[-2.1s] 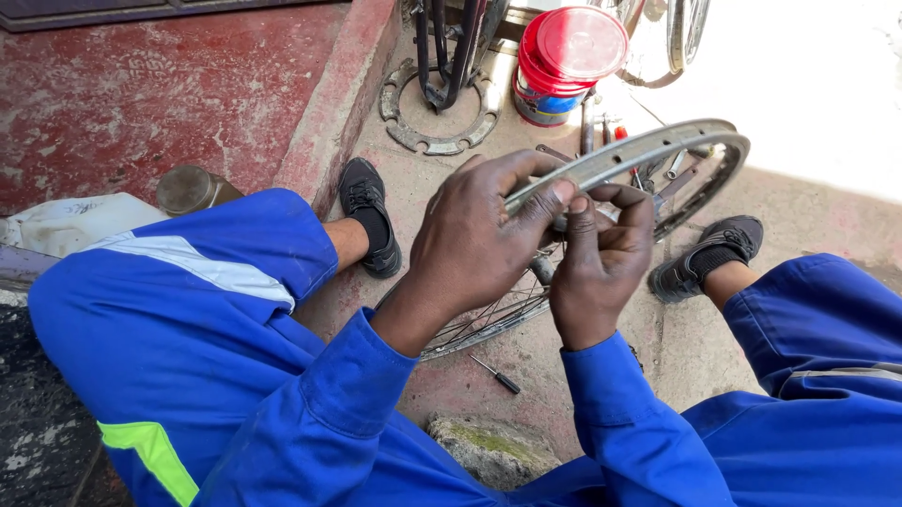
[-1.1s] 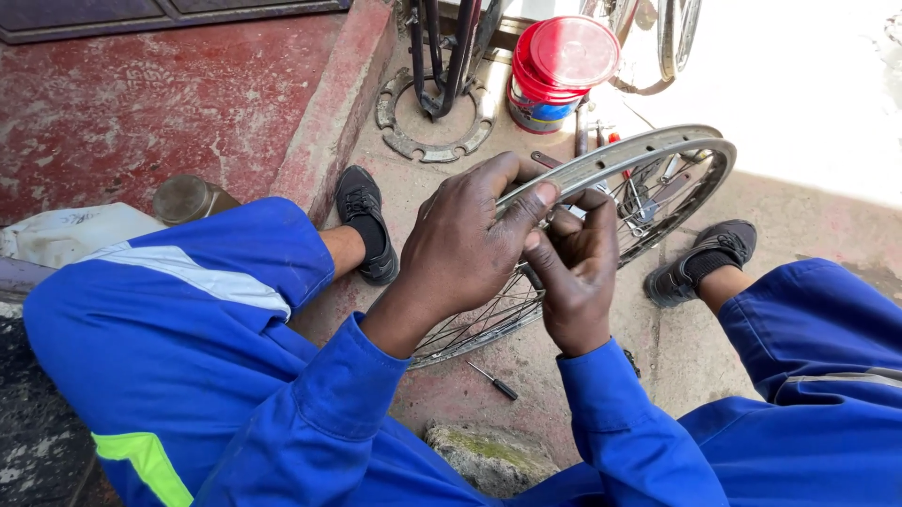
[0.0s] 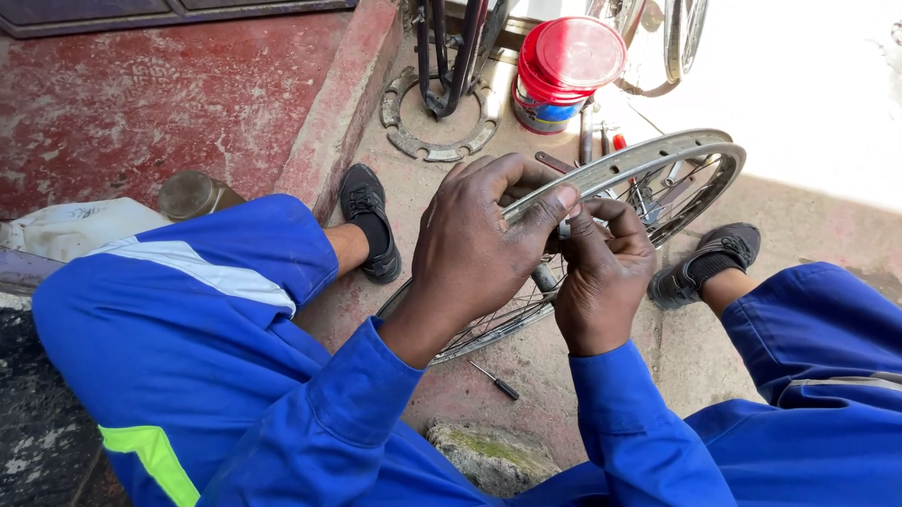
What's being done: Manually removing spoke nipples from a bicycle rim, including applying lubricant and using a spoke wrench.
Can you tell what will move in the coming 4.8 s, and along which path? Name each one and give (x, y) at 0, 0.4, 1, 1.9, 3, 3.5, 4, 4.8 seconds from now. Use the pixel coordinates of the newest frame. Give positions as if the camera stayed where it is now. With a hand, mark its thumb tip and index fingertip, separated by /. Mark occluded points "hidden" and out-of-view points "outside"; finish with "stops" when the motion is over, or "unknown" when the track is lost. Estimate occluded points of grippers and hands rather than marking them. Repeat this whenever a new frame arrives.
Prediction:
small round metal spoke wrench: (564, 228) (546, 215) (548, 219) (559, 224) (560, 210) (553, 219) (569, 216) (566, 216)
left hand: (565, 198)/(551, 193) (547, 180)/(531, 178) (553, 185)/(542, 177) (562, 195)/(556, 180) (557, 189)/(545, 177) (557, 192)/(544, 176) (563, 197)/(558, 182) (559, 194)/(552, 183)
right hand: (578, 212)/(577, 212) (542, 231)/(553, 200) (537, 234)/(558, 194) (572, 211)/(576, 205) (559, 223)/(550, 207) (545, 234)/(563, 198) (605, 208)/(567, 219) (590, 209)/(556, 219)

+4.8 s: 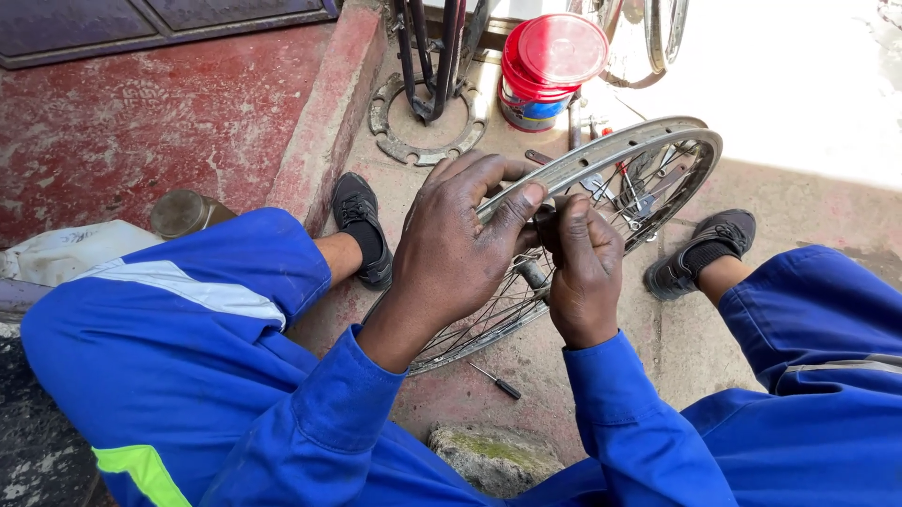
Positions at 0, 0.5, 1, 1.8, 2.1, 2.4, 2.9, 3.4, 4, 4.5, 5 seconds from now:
small round metal spoke wrench: (545, 211) (545, 227) (546, 207) (544, 211) (531, 206) (531, 214) (539, 215) (535, 210) (525, 212) (534, 217) (536, 212)
left hand: (531, 190)/(526, 180) (541, 197)/(537, 190) (537, 186)/(530, 186) (504, 163)/(518, 179) (489, 156)/(505, 179) (508, 174)/(518, 177) (510, 187)/(528, 176) (505, 199)/(524, 174) (496, 192)/(517, 175) (514, 193)/(534, 176) (511, 189)/(528, 175)
right hand: (568, 203)/(536, 215) (560, 204)/(546, 217) (549, 210)/(526, 210) (555, 208)/(545, 210) (528, 215)/(527, 211) (523, 218)/(525, 220) (551, 219)/(542, 209) (539, 220)/(539, 199) (523, 233)/(539, 183) (543, 219)/(537, 202) (556, 212)/(537, 187)

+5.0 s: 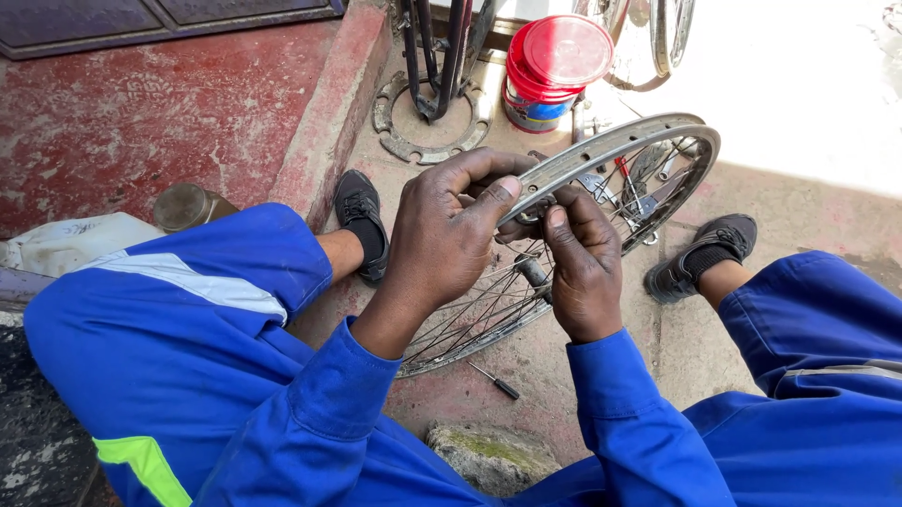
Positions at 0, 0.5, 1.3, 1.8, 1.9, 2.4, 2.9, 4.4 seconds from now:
small round metal spoke wrench: (536, 210) (536, 207) (528, 205) (531, 217) (537, 217) (544, 223) (537, 203) (565, 202)
right hand: (555, 211)/(536, 186) (545, 215)/(551, 192) (538, 220)/(548, 207) (551, 204)/(543, 187) (557, 211)/(541, 179) (566, 199)/(559, 199) (549, 209)/(535, 197) (581, 203)/(549, 206)

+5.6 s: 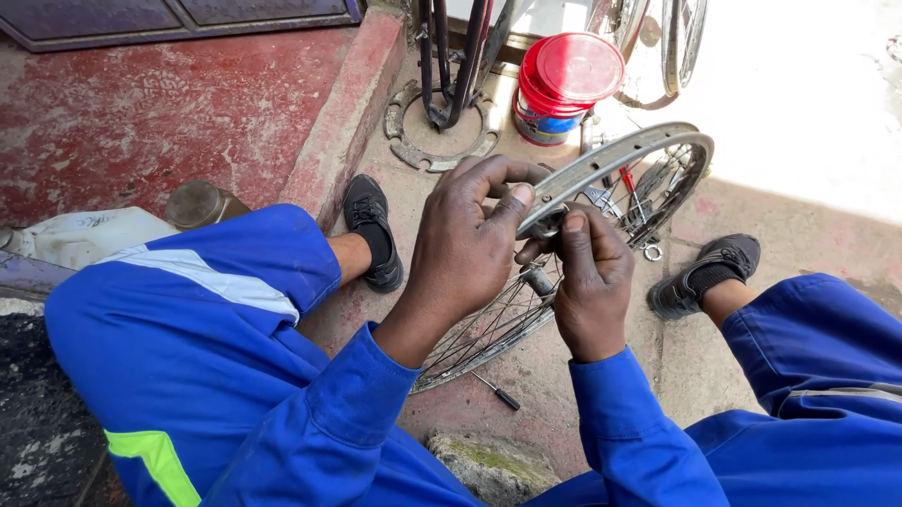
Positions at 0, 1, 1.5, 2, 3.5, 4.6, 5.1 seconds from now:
left hand: (523, 195)/(546, 183) (527, 200)/(549, 193) (527, 187)/(555, 182) (574, 249)/(566, 224) (566, 238)/(526, 207) (564, 228)/(555, 199) (562, 223)/(548, 182)
right hand: (575, 219)/(550, 212) (576, 217)/(549, 212) (561, 219)/(554, 210) (610, 212)/(623, 195) (562, 233)/(565, 230) (563, 227)/(538, 216) (556, 228)/(553, 211)

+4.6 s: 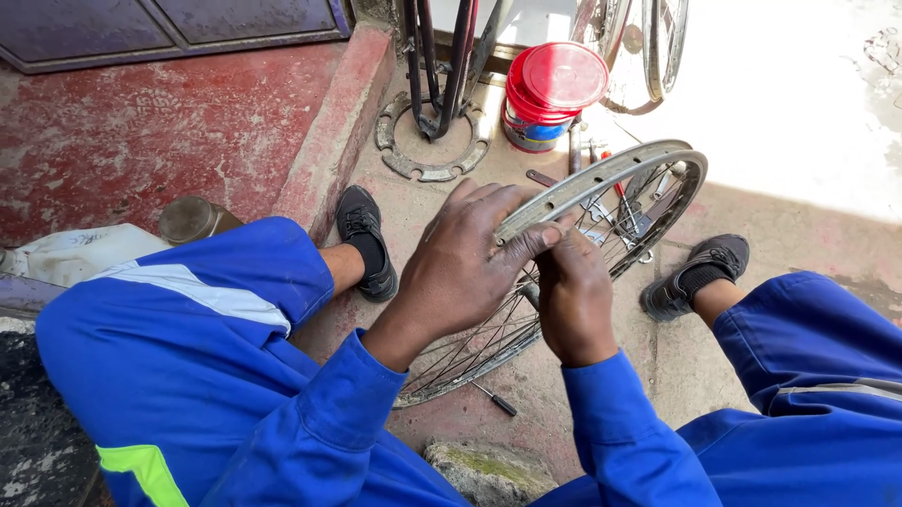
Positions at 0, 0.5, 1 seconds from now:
right hand: (552, 231)/(527, 220) (544, 231)/(541, 215) (568, 223)/(570, 218)

